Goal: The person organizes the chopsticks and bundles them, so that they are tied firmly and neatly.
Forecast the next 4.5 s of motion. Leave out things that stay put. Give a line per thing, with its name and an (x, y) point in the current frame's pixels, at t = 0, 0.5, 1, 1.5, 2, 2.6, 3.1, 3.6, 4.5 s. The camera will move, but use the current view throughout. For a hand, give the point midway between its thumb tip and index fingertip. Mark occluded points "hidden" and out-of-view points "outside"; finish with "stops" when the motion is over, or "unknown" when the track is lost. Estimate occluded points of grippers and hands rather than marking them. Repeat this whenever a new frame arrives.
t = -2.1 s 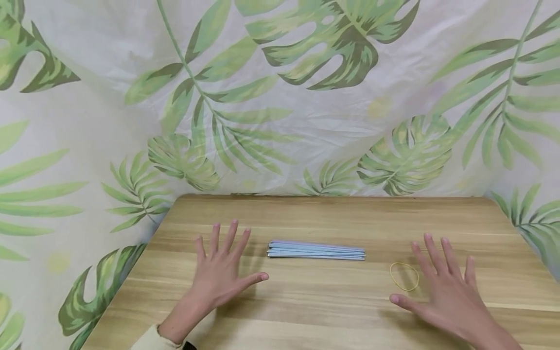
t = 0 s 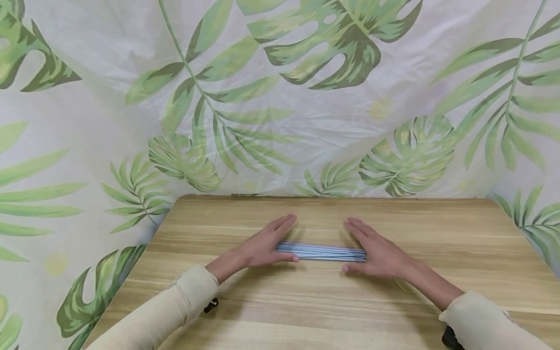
bundle of pastel blue and purple chopsticks: (318, 253) (318, 253) (319, 253) (320, 259) (322, 261) stops
left hand: (286, 235) (290, 241) (290, 248) (290, 255) (290, 257) (290, 260) (291, 263) (291, 261) (291, 258)
right hand: (333, 243) (332, 247) (330, 253) (330, 257) (333, 262) (335, 264) stops

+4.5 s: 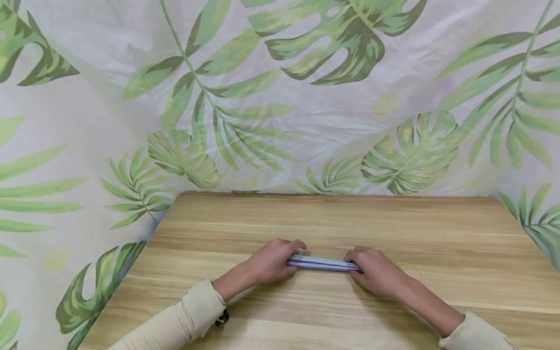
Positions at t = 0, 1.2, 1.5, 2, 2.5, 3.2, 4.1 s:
bundle of pastel blue and purple chopsticks: (323, 263) (336, 254) (338, 252) (337, 252) (336, 249) (336, 252) (333, 258)
left hand: (292, 256) (296, 258) (298, 255) (295, 253) (297, 245) (301, 247) (306, 261)
right hand: (335, 267) (344, 262) (348, 258) (348, 260) (348, 256) (345, 258) (338, 263)

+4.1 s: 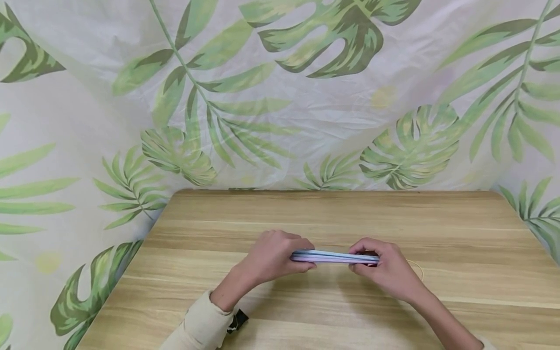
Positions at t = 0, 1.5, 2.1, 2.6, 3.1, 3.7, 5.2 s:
bundle of pastel blue and purple chopsticks: (331, 257) (332, 243) (331, 242) (332, 242) (327, 242) (340, 252) (346, 256)
left hand: (304, 260) (292, 247) (295, 246) (290, 244) (291, 244) (300, 252) (306, 262)
right hand: (336, 262) (357, 245) (356, 251) (357, 247) (354, 247) (355, 236) (355, 242)

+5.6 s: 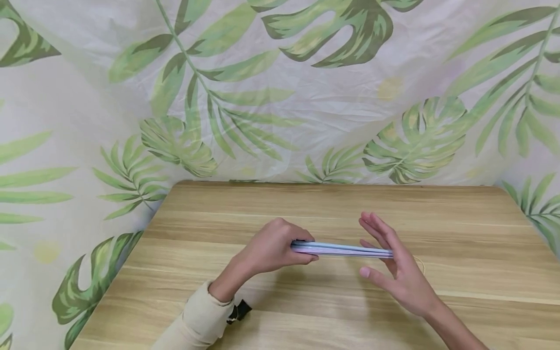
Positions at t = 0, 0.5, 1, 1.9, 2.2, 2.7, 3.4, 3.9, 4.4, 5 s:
bundle of pastel blue and purple chopsticks: (341, 250) (337, 248) (335, 245) (335, 247) (334, 248) (336, 251) (336, 251) (338, 252) (338, 248) (333, 236)
yellow rubber band: (413, 267) (413, 267) (413, 267) (413, 267) (413, 269) (414, 270) (414, 270) (406, 261) (394, 248) (382, 251)
left hand: (304, 254) (298, 251) (296, 249) (296, 249) (297, 251) (297, 252) (298, 253) (300, 254) (300, 251) (296, 243)
right hand: (355, 240) (375, 240) (397, 248) (393, 254) (392, 254) (391, 252) (395, 251) (388, 243) (371, 235) (367, 239)

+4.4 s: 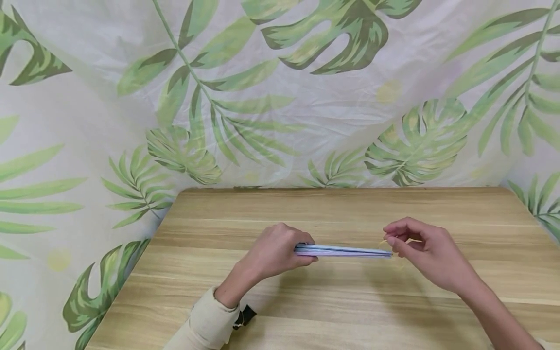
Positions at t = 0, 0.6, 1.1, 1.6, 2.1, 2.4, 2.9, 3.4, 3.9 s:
bundle of pastel blue and purple chopsticks: (341, 251) (336, 239) (333, 232) (333, 231) (331, 231) (331, 233) (330, 231) (334, 228) (337, 233)
yellow rubber band: (392, 247) (382, 250) (376, 247) (374, 252) (369, 253) (365, 254) (369, 256) (371, 253) (386, 247)
left hand: (303, 255) (300, 246) (297, 243) (297, 240) (297, 243) (297, 244) (297, 242) (300, 236) (301, 243)
right hand: (374, 237) (370, 241) (362, 246) (358, 251) (350, 264) (346, 263) (353, 254) (353, 246) (364, 237)

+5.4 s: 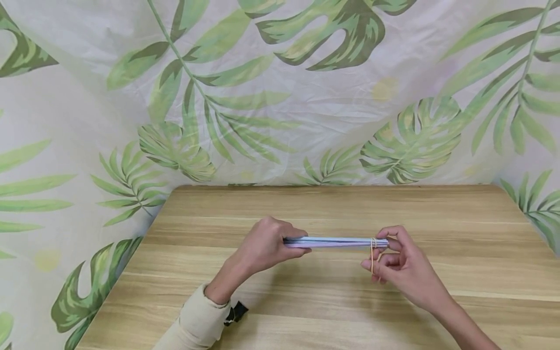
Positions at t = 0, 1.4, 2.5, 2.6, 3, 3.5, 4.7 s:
bundle of pastel blue and purple chopsticks: (335, 242) (328, 230) (330, 225) (332, 229) (333, 232) (335, 246) (332, 243)
yellow rubber band: (374, 257) (366, 248) (371, 248) (371, 250) (383, 243) (377, 250) (367, 248)
left hand: (298, 247) (294, 240) (296, 234) (296, 236) (297, 241) (293, 250) (293, 244)
right hand: (359, 250) (346, 261) (352, 243) (352, 244) (361, 234) (355, 245) (363, 246)

